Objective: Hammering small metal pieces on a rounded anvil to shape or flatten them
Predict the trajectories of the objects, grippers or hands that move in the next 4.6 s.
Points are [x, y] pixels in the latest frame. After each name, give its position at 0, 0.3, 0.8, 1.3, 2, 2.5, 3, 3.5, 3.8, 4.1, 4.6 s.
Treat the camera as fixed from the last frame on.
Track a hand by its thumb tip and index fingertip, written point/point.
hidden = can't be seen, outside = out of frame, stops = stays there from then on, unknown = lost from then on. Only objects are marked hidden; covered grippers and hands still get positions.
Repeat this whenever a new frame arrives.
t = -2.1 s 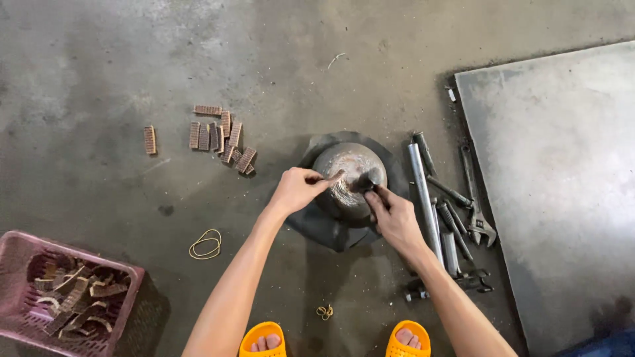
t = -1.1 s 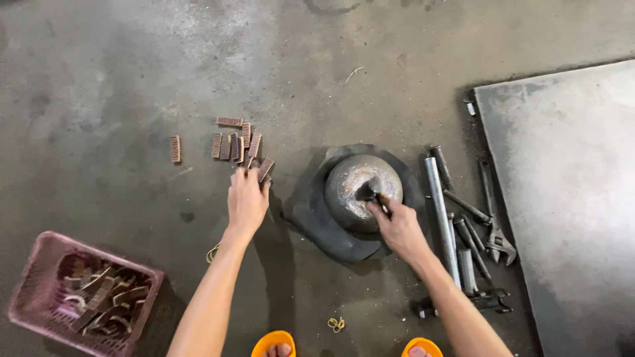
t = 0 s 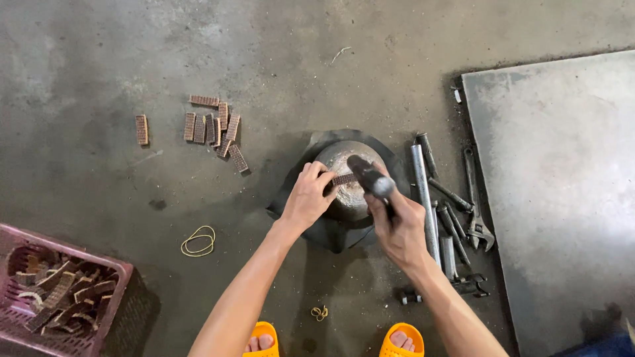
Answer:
ball-peen hammer: [377, 190] [364, 183] [382, 187] [384, 180] [360, 191] [359, 184] [360, 191] [355, 196] [371, 195] [384, 195] [377, 186]
ribbed copper piece: [341, 179] [337, 183] [339, 182] [347, 172] [338, 181] [334, 183] [268, 207] hidden hidden hidden hidden
ribbed copper piece: [238, 158] [238, 158] [238, 158] [238, 158] [238, 158] [238, 158] [238, 158] [238, 158] [235, 156] [311, 157] [348, 175]
left hand: [338, 189]/[334, 179] [336, 189]/[332, 181] [334, 191]/[329, 180] [335, 189]/[356, 181] [338, 187]/[331, 181] [334, 190]/[328, 180] [266, 213]/[262, 208] [152, 253]/[121, 237] [251, 168]/[227, 164] [300, 172]/[299, 161] [341, 184]/[340, 175]
right hand: [365, 190]/[362, 197] [359, 190]/[363, 192] [374, 190]/[375, 208] [377, 185]/[376, 195] [355, 198]/[356, 185] [356, 196]/[357, 182] [354, 197]/[357, 200] [354, 205]/[357, 203] [365, 201]/[366, 212] [380, 196]/[381, 195] [369, 194]/[371, 183]

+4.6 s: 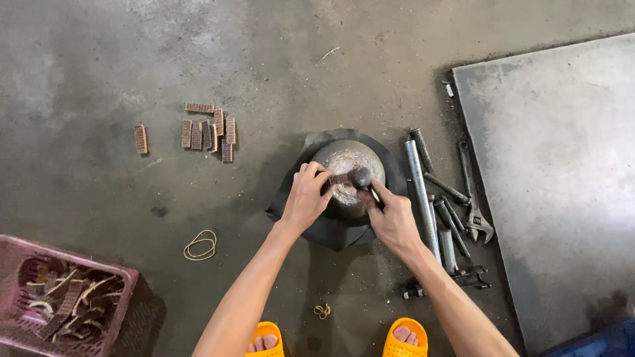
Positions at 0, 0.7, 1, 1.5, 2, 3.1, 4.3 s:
ball-peen hammer: [368, 188] [360, 193] [378, 187] [378, 185] [377, 188] [355, 192] [376, 195]
left hand: [335, 188]/[332, 179] [334, 191]/[331, 181] [334, 192]/[329, 182] [332, 190]/[352, 184] [336, 191]/[332, 181] [335, 191]/[326, 183] [109, 285]/[55, 278]
right hand: [361, 197]/[362, 186] [357, 201]/[359, 196] [372, 190]/[370, 165] [375, 190]/[371, 196] [371, 194]/[369, 185] [353, 200]/[354, 175] [374, 202]/[367, 206]

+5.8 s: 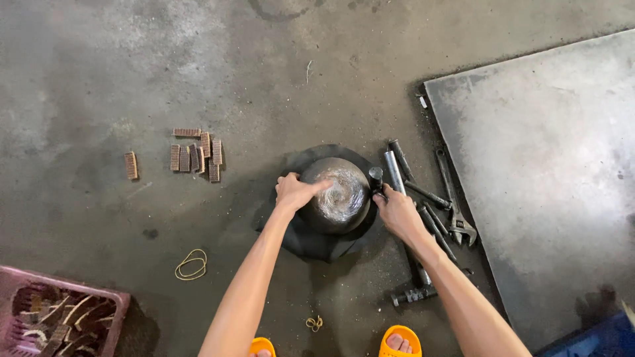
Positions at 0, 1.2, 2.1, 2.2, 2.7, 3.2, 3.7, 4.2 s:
ball-peen hammer: [378, 187] [382, 194] [394, 200] [392, 205] [367, 191] [341, 194] [344, 187] [378, 205]
ribbed copper piece: [214, 172] [214, 172] [290, 182] [320, 191] [326, 183] [316, 187] [318, 187] [285, 174]
left hand: [329, 182]/[298, 178] [337, 237]/[328, 208] [283, 192]/[287, 190] [315, 193]/[315, 191] [321, 195]/[318, 187] [322, 196]/[317, 187] [319, 193]/[315, 187] [282, 189]/[279, 183]
right hand: [378, 199]/[382, 189] [381, 206]/[385, 195] [386, 207]/[392, 207] [389, 211]/[395, 209] [363, 211]/[369, 184] [346, 207]/[343, 185] [346, 203]/[345, 179] [378, 223]/[382, 201]

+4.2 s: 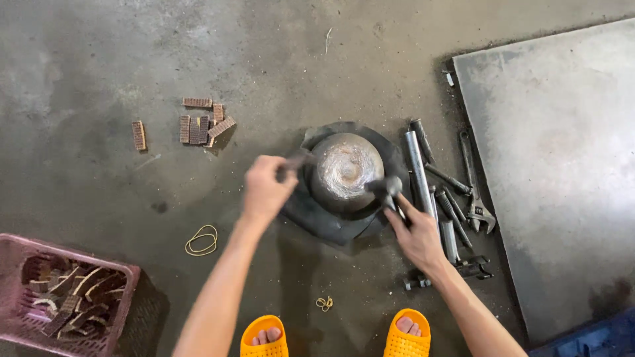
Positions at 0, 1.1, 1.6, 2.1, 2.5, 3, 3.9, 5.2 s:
ball-peen hammer: [390, 196] [387, 204] [382, 209] [379, 207] [383, 207] [386, 208] [394, 181] [386, 175]
rounded steel anvil: [346, 173] [338, 192] [318, 64] [286, 92] [315, 167] [325, 172] [334, 167] [340, 185]
ribbed copper piece: [295, 162] [255, 166] stops
left hand: [289, 175]/[287, 169] [331, 202]/[308, 188] [304, 102]/[279, 62] [267, 104]/[241, 91] [297, 183]/[274, 160] [310, 186]/[286, 179] [306, 167]/[288, 157] [335, 189]/[314, 174]
right hand: [389, 216]/[395, 193] [389, 223]/[389, 211] [388, 227]/[388, 213] [387, 225]/[387, 211] [388, 225]/[388, 212] [389, 226]/[388, 213] [393, 198]/[395, 184] [388, 191]/[390, 183]

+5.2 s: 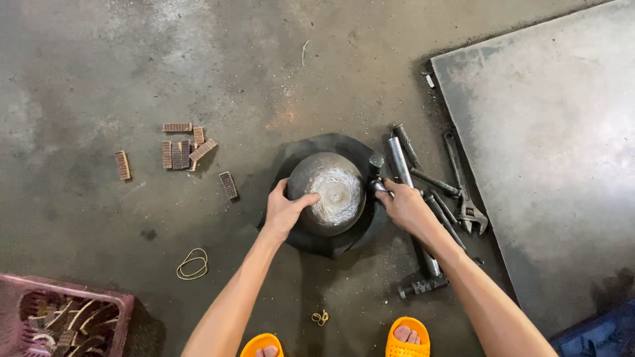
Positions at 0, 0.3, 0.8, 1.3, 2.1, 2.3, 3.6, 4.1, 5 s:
ball-peen hammer: [377, 178] [379, 180] [382, 181] [381, 182] [391, 194] [394, 192] [394, 196] [351, 188] [341, 184]
ribbed copper piece: [228, 185] [228, 185] [228, 185] [228, 185] [233, 183] [233, 183] [263, 180] [312, 187] [306, 194]
left hand: [323, 197]/[303, 182] [315, 199]/[311, 170] [315, 229]/[303, 170] [313, 220]/[301, 170] [235, 195]/[224, 188] [244, 196]/[226, 186] [264, 191]/[256, 179] [317, 194]/[313, 182] [324, 198]/[313, 188]
right hand: [379, 194]/[382, 186] [381, 196]/[382, 186] [385, 198]/[387, 188] [384, 197]/[386, 185] [388, 209]/[393, 191] [389, 206]/[393, 191] [391, 211]/[396, 197] [351, 206]/[354, 179] [343, 200]/[341, 174]

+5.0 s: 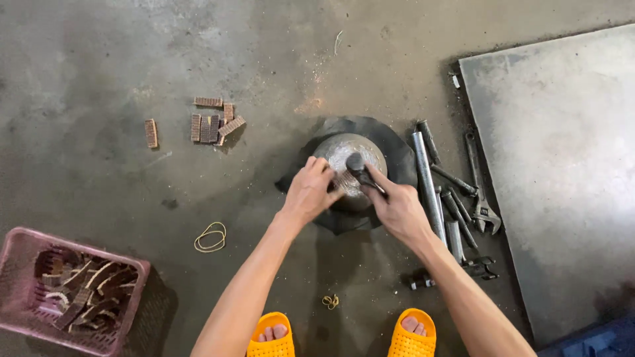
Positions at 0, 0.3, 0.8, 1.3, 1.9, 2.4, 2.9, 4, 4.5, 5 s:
ball-peen hammer: [364, 176] [391, 174] [376, 180] [361, 181] [371, 175] [386, 172] [399, 188] [388, 188] stops
ribbed copper piece: [336, 178] [354, 172] [342, 173] [339, 176] [338, 174] [324, 171] [22, 298] hidden hidden hidden
left hand: [341, 190]/[331, 179] [336, 188]/[357, 179] [339, 183]/[334, 173] [338, 182]/[330, 177] [337, 181]/[329, 175] [323, 179]/[319, 176] [22, 315]/[12, 309] [316, 169]/[295, 183] [330, 166]/[301, 181] [317, 157]/[305, 180]
right hand: [364, 191]/[365, 166] [392, 193]/[397, 173] [372, 195]/[373, 173] [362, 193]/[364, 176] [372, 195]/[375, 175] [383, 193]/[388, 174] [403, 204]/[407, 192] [390, 204]/[390, 190] stops

